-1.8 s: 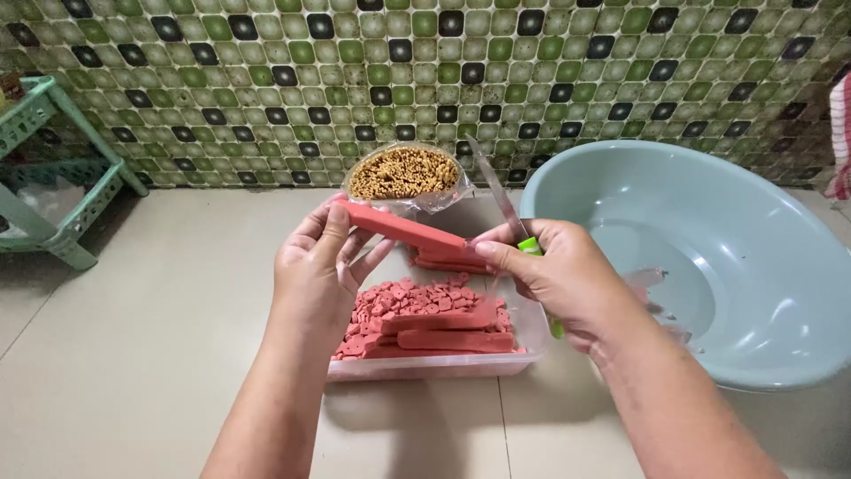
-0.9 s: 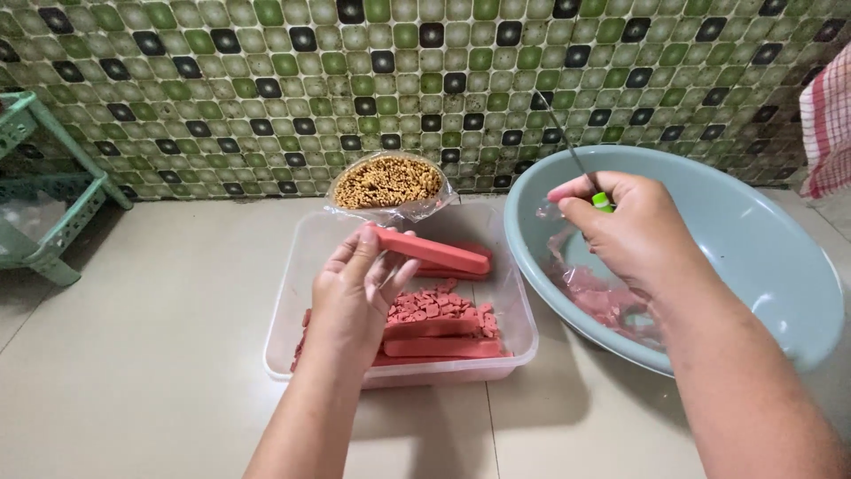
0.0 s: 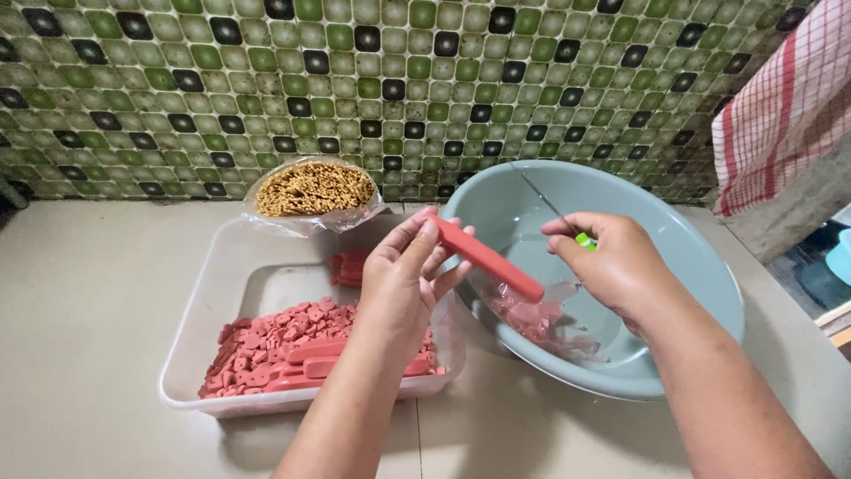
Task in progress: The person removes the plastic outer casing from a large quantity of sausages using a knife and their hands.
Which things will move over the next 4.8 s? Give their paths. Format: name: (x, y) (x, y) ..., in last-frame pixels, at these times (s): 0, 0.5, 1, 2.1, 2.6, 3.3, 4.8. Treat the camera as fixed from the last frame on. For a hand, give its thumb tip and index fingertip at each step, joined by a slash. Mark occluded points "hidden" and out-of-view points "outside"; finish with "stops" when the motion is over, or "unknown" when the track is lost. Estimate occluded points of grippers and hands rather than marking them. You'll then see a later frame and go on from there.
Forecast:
knife with green handle: (581, 238) (473, 257) (438, 253) (451, 263) (467, 277) (477, 245) (570, 235)
red sausage: (484, 257) (375, 281) (286, 267) (255, 262) (258, 262) (267, 256) (280, 283)
clear plastic casing strip: hidden hidden (389, 249) (383, 270) (391, 280) (394, 249) (543, 279)
left hand: (434, 221)/(436, 212) (413, 257)/(416, 232) (384, 262)/(390, 249) (308, 252)/(322, 240) (267, 268)/(287, 266) (247, 268)/(270, 258) (286, 278)/(270, 275)
right hand: (557, 249)/(549, 243) (430, 238)/(431, 275) (394, 243)/(393, 261) (420, 253)/(426, 278) (438, 269)/(438, 292) (453, 232)/(445, 239) (552, 244)/(545, 254)

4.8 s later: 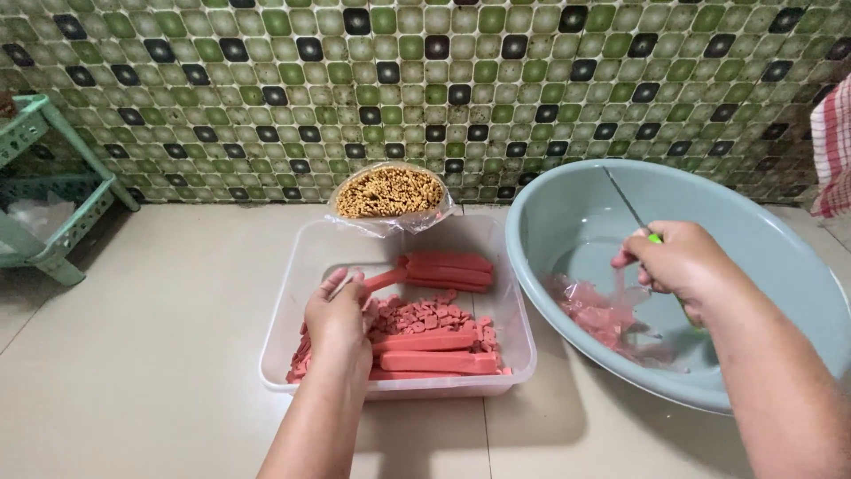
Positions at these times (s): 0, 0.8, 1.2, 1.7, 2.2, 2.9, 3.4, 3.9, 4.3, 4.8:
knife with green handle: (652, 237) (614, 227) (582, 232) (570, 237) (524, 265) (487, 297) (490, 312) stops
red sausage: (376, 282) (407, 331) (388, 334) (350, 367) (345, 362) (365, 356) stops
red sausage: hidden hidden hidden hidden hidden hidden hidden (442, 272) (451, 281) (419, 263)
red sausage: hidden hidden hidden hidden hidden hidden (453, 289) (453, 289) (455, 298) (433, 313)
clear plastic casing strip: (621, 283) (625, 301) hidden hidden hidden hidden hidden hidden hidden hidden
left hand: (359, 276)/(344, 273) (361, 327)/(407, 311) (373, 339)/(391, 328) (330, 389)/(356, 363) (398, 322)/(357, 340) (425, 322)/(430, 273) (427, 309)/(430, 287) (429, 279)/(416, 271) (454, 289)/(436, 270) (404, 272)/(443, 251)
right hand: (630, 247)/(622, 257) (585, 223)/(588, 225) (560, 234)/(557, 229) (548, 241)/(542, 239) (502, 268)/(502, 260) (470, 304)/(467, 299) (469, 331)/(465, 325) (468, 320)/(472, 326) stops

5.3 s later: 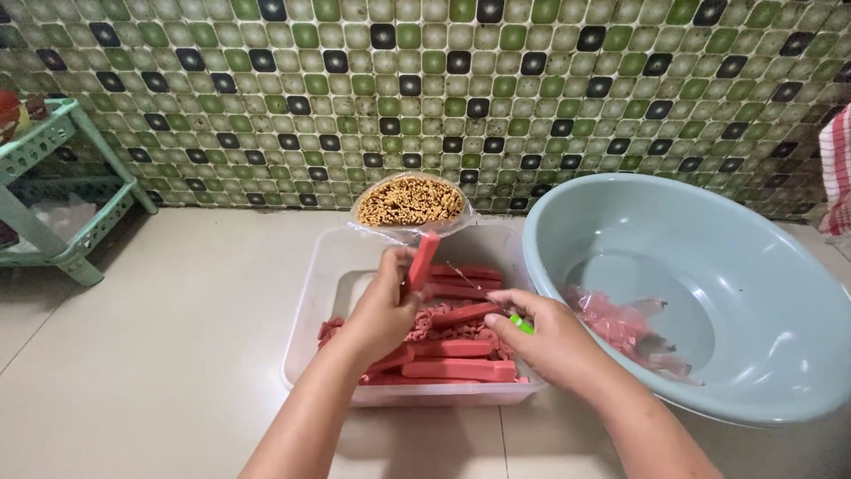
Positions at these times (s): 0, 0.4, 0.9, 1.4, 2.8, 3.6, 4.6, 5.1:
knife with green handle: (513, 318) (489, 312) stops
red sausage: (422, 263) (409, 270) (398, 275) (401, 276) (408, 276) stops
left hand: (418, 295)/(422, 259) (413, 268)/(426, 261) (411, 278)/(417, 264) (417, 284)/(421, 267) (413, 271)/(423, 268) (419, 270)/(425, 264) (410, 260)/(423, 260) (415, 267)/(430, 268)
right hand: (490, 317)/(489, 296) (476, 320)/(457, 288) (463, 322)/(447, 290) (465, 320)/(447, 283) (468, 318)/(454, 290) (475, 309)/(461, 284) stops

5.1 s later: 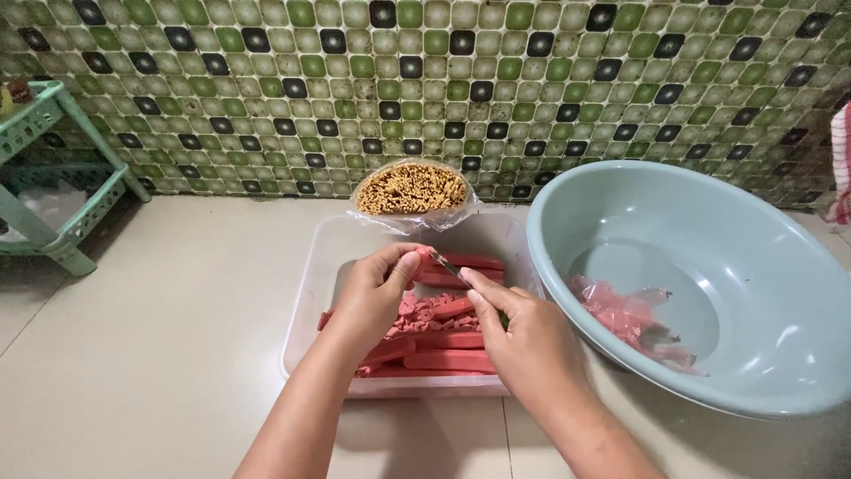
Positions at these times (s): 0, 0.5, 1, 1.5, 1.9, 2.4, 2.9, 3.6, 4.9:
knife with green handle: (488, 301) (481, 300) (497, 272) (485, 295) (486, 292) (484, 300) (483, 297) (497, 286) (572, 278)
red sausage: (416, 262) (414, 264) (439, 279) (442, 276) (444, 274) (457, 287) (460, 285) (452, 281) (383, 258)
clear plastic casing strip: hidden hidden hidden hidden hidden hidden (460, 275) (460, 270) (498, 251)
left hand: (418, 255)/(432, 256) (417, 258)/(428, 258) (444, 273)/(455, 270) (442, 270)/(456, 266) (441, 272)/(458, 267) (454, 276)/(456, 267) (452, 278)/(452, 273) (408, 253)/(419, 261) (322, 264)/(324, 262)
right hand: (476, 298)/(462, 274) (468, 299)/(457, 277) (487, 268)/(473, 247) (475, 268)/(452, 277) (478, 269)/(454, 259) (472, 276)/(452, 263) (476, 278)/(456, 264) (491, 277)/(475, 260) (574, 263)/(564, 245)

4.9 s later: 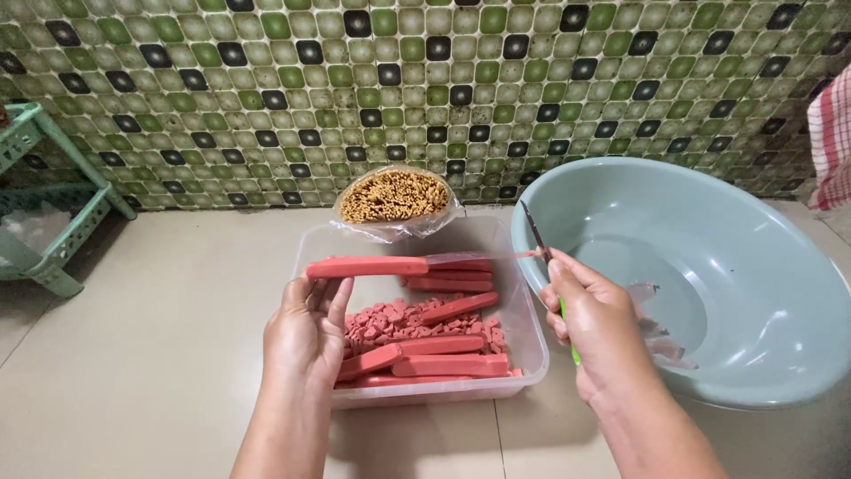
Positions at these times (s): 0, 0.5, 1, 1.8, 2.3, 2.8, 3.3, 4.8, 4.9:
knife with green handle: (556, 279) (587, 266) (629, 244) (647, 282) (654, 259) (505, 282) (482, 279) (492, 278) (495, 267)
red sausage: (368, 267) (360, 270) (412, 278) (457, 268) (463, 274) (458, 277) (396, 277) (442, 288) (448, 284)
clear plastic casing strip: (481, 255) (509, 251) (566, 238) (614, 286) hidden hidden hidden hidden hidden
left hand: (308, 276)/(310, 274) (301, 281)/(305, 278) (354, 276)/(356, 276) (398, 258)/(404, 258) (402, 260)/(412, 264) (424, 242)/(430, 244) (400, 247)/(396, 234) (465, 296)/(463, 270) (469, 290)/(463, 268)
right hand: (556, 265)/(547, 247) (591, 246)/(590, 235) (621, 212)/(600, 202) (639, 270)/(622, 268) (629, 241)/(647, 253) (470, 303)/(464, 294) (457, 265)/(444, 252) (475, 257)/(456, 245) (474, 247)/(454, 241)

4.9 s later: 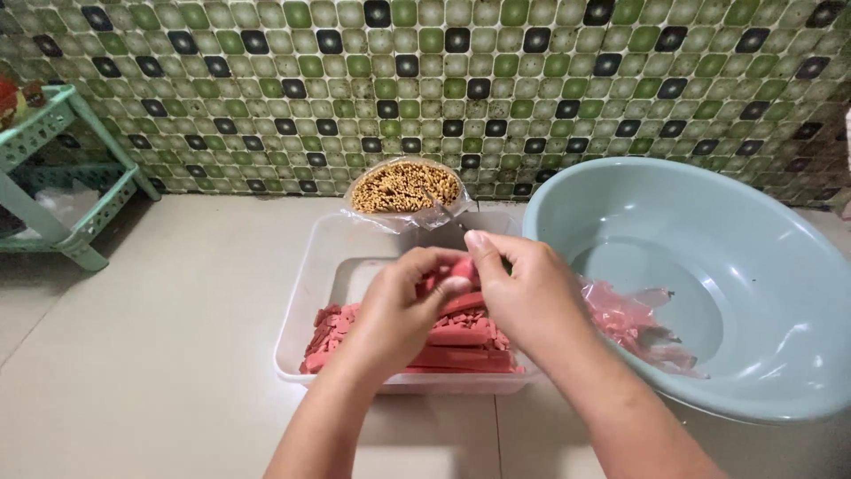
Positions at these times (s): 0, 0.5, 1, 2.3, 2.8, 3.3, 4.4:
knife with green handle: (501, 261) (491, 277) (483, 279) (517, 280) (587, 258) (667, 249) (621, 273)
red sausage: (453, 275) (443, 267) (441, 289) (415, 269) (409, 259) (424, 255) (464, 293)
clear plastic casing strip: hidden hidden (456, 245) (457, 254) (507, 239) (578, 235) hidden
left hand: (474, 282)/(470, 261) (448, 262)/(455, 246) (447, 262)/(450, 255) (371, 254)/(375, 246) (357, 254)/(363, 252) (372, 248)/(380, 249) (479, 258)/(472, 226)
right hand: (481, 239)/(462, 233) (481, 247)/(456, 246) (474, 255)/(452, 243) (510, 256)/(497, 233) (582, 238)/(575, 214) (664, 224)/(651, 208) (615, 254)/(605, 252)

